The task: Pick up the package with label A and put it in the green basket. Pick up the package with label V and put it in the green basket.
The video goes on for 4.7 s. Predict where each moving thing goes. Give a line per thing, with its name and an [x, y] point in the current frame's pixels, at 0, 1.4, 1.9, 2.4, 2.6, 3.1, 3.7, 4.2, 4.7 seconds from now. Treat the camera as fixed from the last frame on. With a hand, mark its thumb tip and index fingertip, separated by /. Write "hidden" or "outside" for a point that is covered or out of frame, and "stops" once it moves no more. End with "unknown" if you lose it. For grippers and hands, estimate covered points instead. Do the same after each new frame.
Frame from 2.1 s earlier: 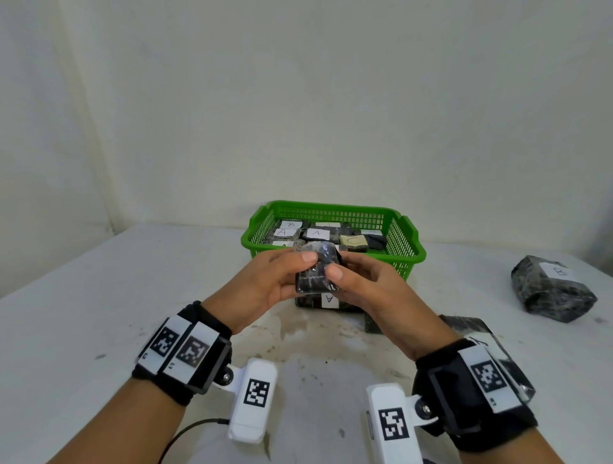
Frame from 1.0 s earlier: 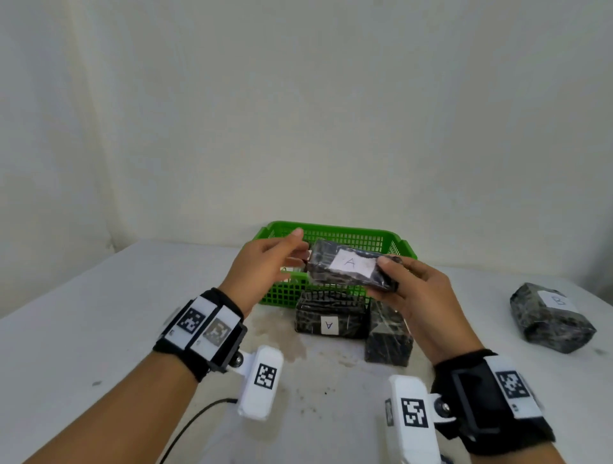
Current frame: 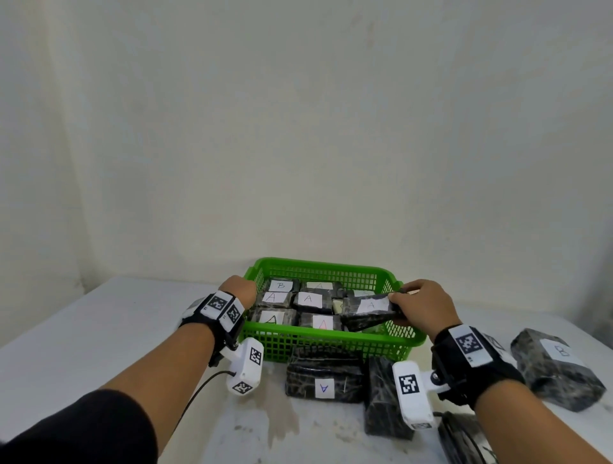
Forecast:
black wrapped package with wide A label: [371, 310] [312, 277] [302, 274] [293, 275] stops
left hand: [243, 286]/[245, 291] [262, 280]/[253, 279] [258, 257]/[254, 258] [258, 266]/[250, 264] [261, 268]/[253, 268] [258, 265]/[255, 267] [277, 235]/[271, 230] [322, 288]/[311, 239] [371, 391]/[369, 318]
right hand: [392, 296]/[397, 296] [325, 274]/[330, 276] [316, 263]/[325, 263] [301, 272]/[316, 280] [304, 268]/[326, 274] [299, 273]/[310, 280] [308, 230]/[326, 210] [324, 305]/[352, 247] [376, 410]/[398, 324]

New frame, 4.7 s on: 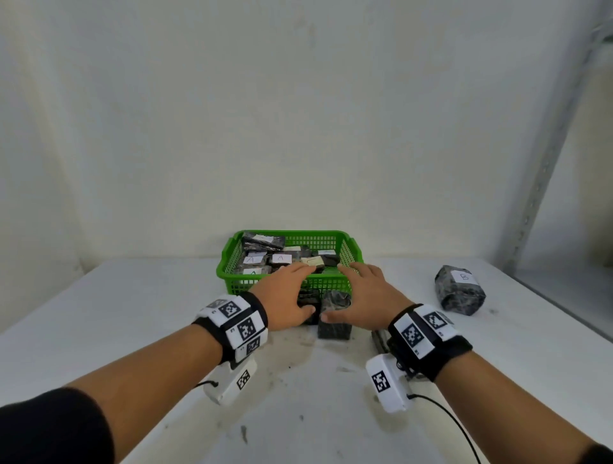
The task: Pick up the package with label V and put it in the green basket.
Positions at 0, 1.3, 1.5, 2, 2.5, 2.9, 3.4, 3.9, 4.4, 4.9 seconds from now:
thick black wrapped package with small blue A label: [309, 306] [286, 290] [286, 281] [287, 279] [285, 282] [291, 286] [291, 281] [297, 282] stops
left hand: [317, 305]/[317, 259] [273, 296]/[273, 274] [274, 280]/[272, 262] [271, 278]/[270, 268] [269, 277]/[267, 267] [268, 282]/[270, 268] [271, 284]/[273, 271] [278, 292]/[273, 265] [281, 277]/[280, 267] [284, 282]/[280, 266]
right hand: [321, 316]/[340, 264] [300, 295]/[304, 271] [290, 279]/[303, 260] [293, 274]/[301, 268] [293, 279]/[303, 266] [293, 280]/[301, 269] [298, 287]/[304, 271] [296, 279]/[305, 262] [308, 270]/[307, 267] [302, 276]/[304, 268]

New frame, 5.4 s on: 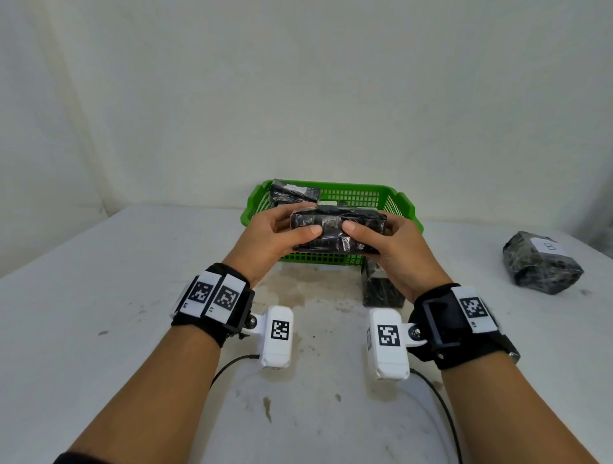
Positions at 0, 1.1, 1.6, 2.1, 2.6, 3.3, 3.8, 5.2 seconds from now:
left hand: [320, 231]/[317, 208] [315, 241]/[316, 215] [323, 240]/[320, 212] [315, 249]/[314, 205] [318, 225]/[319, 213] [316, 224]/[317, 212] [329, 251]/[321, 208] [324, 220]/[321, 206]
right hand: [348, 227]/[348, 215] [342, 242]/[343, 225] [349, 239]/[348, 222] [358, 220]/[342, 223] [352, 228]/[349, 219] [347, 230]/[342, 221] [355, 212]/[357, 189] [332, 225]/[326, 215]

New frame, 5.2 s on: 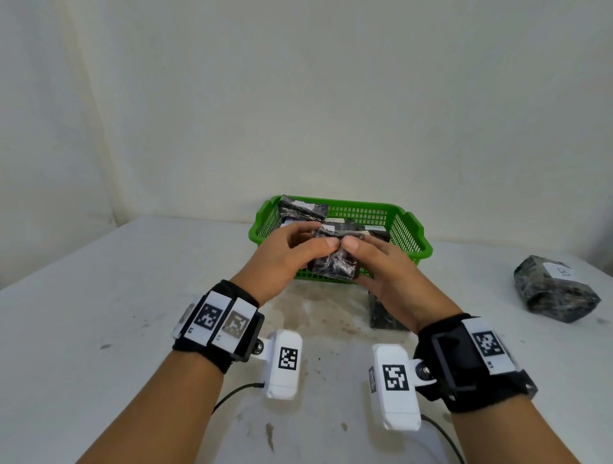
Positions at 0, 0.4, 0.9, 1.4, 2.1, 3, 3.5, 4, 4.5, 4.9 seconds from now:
thick black wrapped package with small blue A label: [336, 255] [340, 245] [350, 249] [341, 240] [336, 247] [342, 249] [349, 249] [341, 234] [343, 238] [334, 239]
left hand: [334, 240]/[330, 224] [331, 241]/[339, 235] [337, 252]/[337, 225] [335, 253]/[324, 216] [334, 254]/[325, 202] [336, 260]/[333, 223] [345, 269]/[326, 214] [347, 262]/[319, 209] [329, 217]/[315, 205] [312, 220]/[313, 219]
right hand: [342, 245]/[335, 234] [340, 247]/[334, 235] [350, 246]/[338, 232] [353, 240]/[343, 227] [340, 231]/[337, 230] [340, 241]/[345, 220] [346, 276]/[352, 214] [349, 239]/[347, 218] [368, 238]/[353, 240] [358, 236]/[349, 242]

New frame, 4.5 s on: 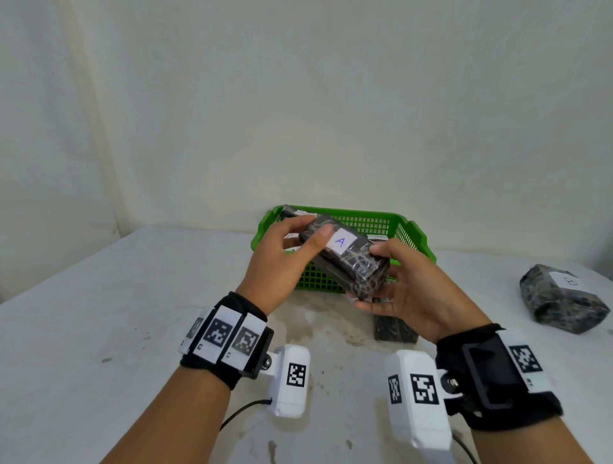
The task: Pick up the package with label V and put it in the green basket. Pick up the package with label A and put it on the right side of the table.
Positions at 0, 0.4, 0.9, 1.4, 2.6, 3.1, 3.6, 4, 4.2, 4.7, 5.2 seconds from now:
thick black wrapped package with small blue A label: [345, 254] [337, 256] [352, 234] [323, 212] [304, 216] stops
left hand: [330, 229]/[317, 216] [314, 231]/[315, 230] [286, 215]/[287, 212] [278, 203]/[275, 208] [274, 214]/[270, 220] [273, 209]/[269, 211] [280, 184]/[276, 189] [337, 188]/[326, 162] [372, 219]/[362, 185] [446, 336]/[472, 278] [481, 388]/[506, 346]
right hand: [371, 249]/[355, 250] [360, 247]/[351, 253] [370, 226]/[362, 234] [335, 206]/[335, 211] [311, 216]/[329, 221] [312, 215]/[328, 221] [330, 186]/[350, 189] [346, 209]/[371, 178] [367, 236]/[394, 196] [462, 352]/[498, 298] [490, 397]/[503, 372]

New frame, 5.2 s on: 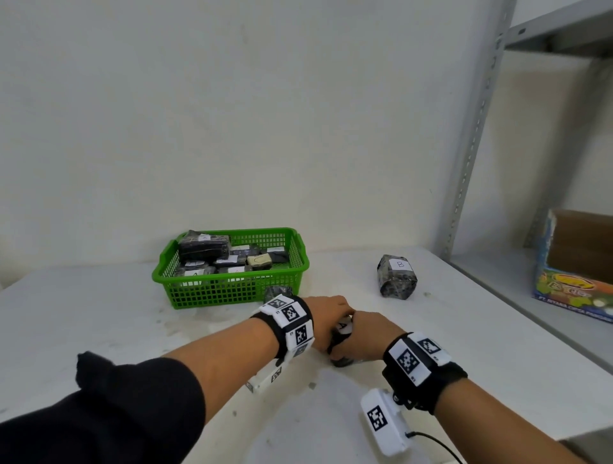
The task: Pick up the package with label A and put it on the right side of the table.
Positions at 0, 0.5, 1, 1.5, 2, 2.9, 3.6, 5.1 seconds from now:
flat black wrapped package with black A label: [343, 338] [352, 309] [286, 275] [219, 276] [210, 275] [215, 283] [219, 286] [218, 287]
left hand: [331, 351]/[349, 318] [341, 321]/[345, 286] [277, 281]/[275, 267] [207, 282]/[212, 272] [196, 283]/[205, 274] [195, 287]/[206, 275] [203, 288]/[207, 269] [194, 282]/[203, 272]
right hand: [334, 356]/[349, 337] [372, 319]/[356, 292] [301, 277]/[305, 262] [223, 277]/[232, 266] [222, 278]/[226, 270] [215, 294]/[230, 268] [230, 283]/[229, 275] [224, 295]/[226, 271]

